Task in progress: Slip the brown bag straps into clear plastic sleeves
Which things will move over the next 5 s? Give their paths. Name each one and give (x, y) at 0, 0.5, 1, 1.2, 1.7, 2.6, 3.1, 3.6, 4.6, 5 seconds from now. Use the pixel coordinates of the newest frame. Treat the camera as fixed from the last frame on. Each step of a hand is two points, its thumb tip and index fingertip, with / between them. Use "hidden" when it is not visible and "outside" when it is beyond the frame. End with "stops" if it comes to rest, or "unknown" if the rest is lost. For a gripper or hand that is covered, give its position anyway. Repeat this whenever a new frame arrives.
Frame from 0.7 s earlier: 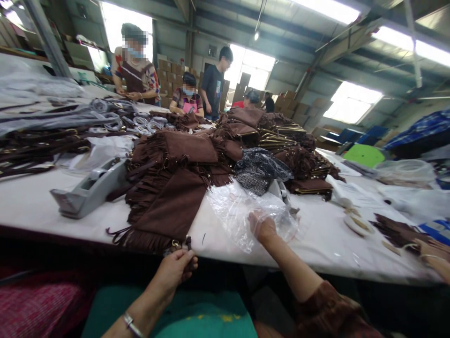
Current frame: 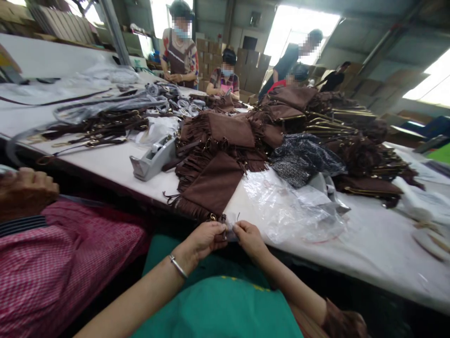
small clear plastic sleeve: (231, 227) (229, 233) (233, 246) (232, 249) (232, 251) (233, 240) (229, 232) (227, 223) (219, 232) (219, 235)
left hand: (228, 228)/(227, 229) (232, 231)/(226, 235) (229, 221)/(228, 224) (231, 222)/(230, 224) (232, 221)/(230, 225) (229, 230)/(230, 236) (227, 226)/(227, 232) (229, 224)/(232, 228) (224, 235)/(223, 240) (225, 227)/(223, 237)
right hand: (233, 226)/(233, 234) (233, 219)/(231, 226) (232, 239)/(232, 245) (231, 241)/(231, 246) (231, 244)/(231, 248) (231, 221)/(230, 229) (230, 217)/(230, 225) (231, 215)/(230, 220) (221, 222)/(221, 227) (221, 220)/(223, 226)

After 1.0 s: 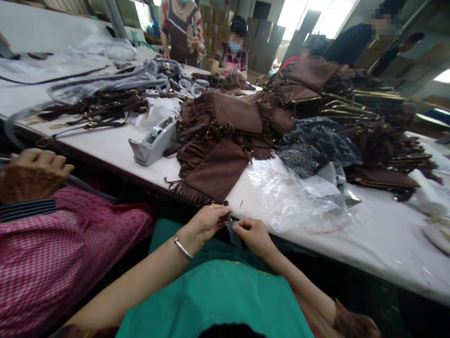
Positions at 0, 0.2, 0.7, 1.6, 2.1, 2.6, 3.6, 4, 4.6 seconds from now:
small clear plastic sleeve: (234, 233) (234, 236) (233, 238) (235, 227) (231, 219) (229, 211) (221, 219) (221, 222) (217, 220)
left hand: (232, 209)/(230, 211) (234, 209)/(232, 212) (234, 209)/(232, 212) (231, 217)/(232, 223) (229, 213)/(229, 219) (232, 211)/(234, 215) (226, 222)/(225, 227) (227, 215)/(224, 223) (224, 219)/(223, 225)
right hand: (233, 226)/(234, 232) (233, 228)/(233, 232) (233, 231)/(233, 234) (233, 208)/(232, 216) (232, 205)/(232, 212) (234, 203)/(232, 207) (223, 209)/(223, 214) (223, 207)/(225, 213) (228, 219)/(218, 217)

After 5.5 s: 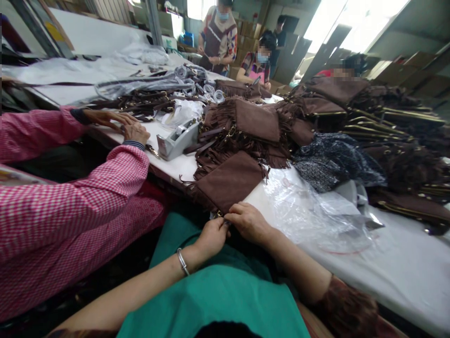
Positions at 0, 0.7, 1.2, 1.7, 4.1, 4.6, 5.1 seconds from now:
right hand: (231, 222)/(225, 219) (229, 220)/(229, 224) (235, 223)/(228, 222) (291, 215)/(284, 210) (379, 216)/(379, 217) (380, 232)/(375, 233) (252, 230)/(250, 238)

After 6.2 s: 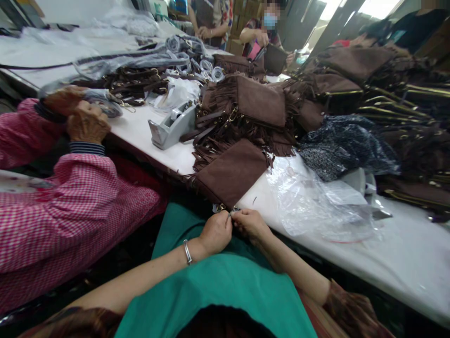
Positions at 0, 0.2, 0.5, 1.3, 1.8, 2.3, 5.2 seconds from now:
brown fringed bag with strap: (232, 173) (232, 172) (232, 173) (232, 174) (232, 175) (233, 175) (262, 37)
left hand: (229, 218)/(230, 226) (229, 218)/(230, 227) (230, 220)/(230, 226) (233, 221)/(232, 227) (234, 220)/(232, 227) (231, 221)/(232, 230) (251, 95)/(243, 81)
right hand: (231, 213)/(236, 222) (231, 213)/(236, 221) (230, 215)/(234, 219) (228, 220)/(230, 220) (235, 222)/(234, 222) (233, 216)/(229, 220) unknown

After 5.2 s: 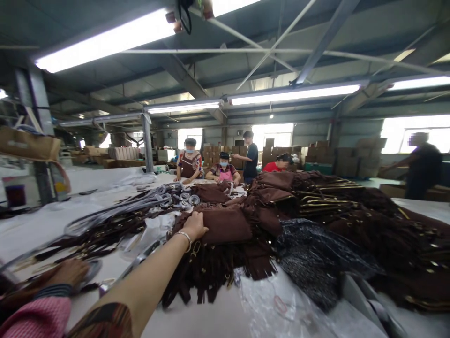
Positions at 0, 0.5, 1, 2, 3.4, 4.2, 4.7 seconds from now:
brown fringed bag with strap: (224, 224) (217, 219) (165, 247) outside (205, 310) (205, 309) (208, 308)
large clear plastic bag of sleeves: (288, 305) (288, 305) (288, 305) (288, 305) (288, 305) outside outside
left hand: (213, 226)/(203, 220) (214, 203)/(214, 202) (149, 197)/(155, 194) unknown

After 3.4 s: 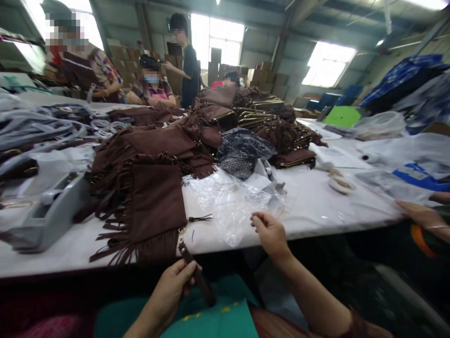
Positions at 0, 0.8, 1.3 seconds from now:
right hand: (252, 221)/(250, 219) (243, 208)/(242, 204) (239, 214)/(235, 214)

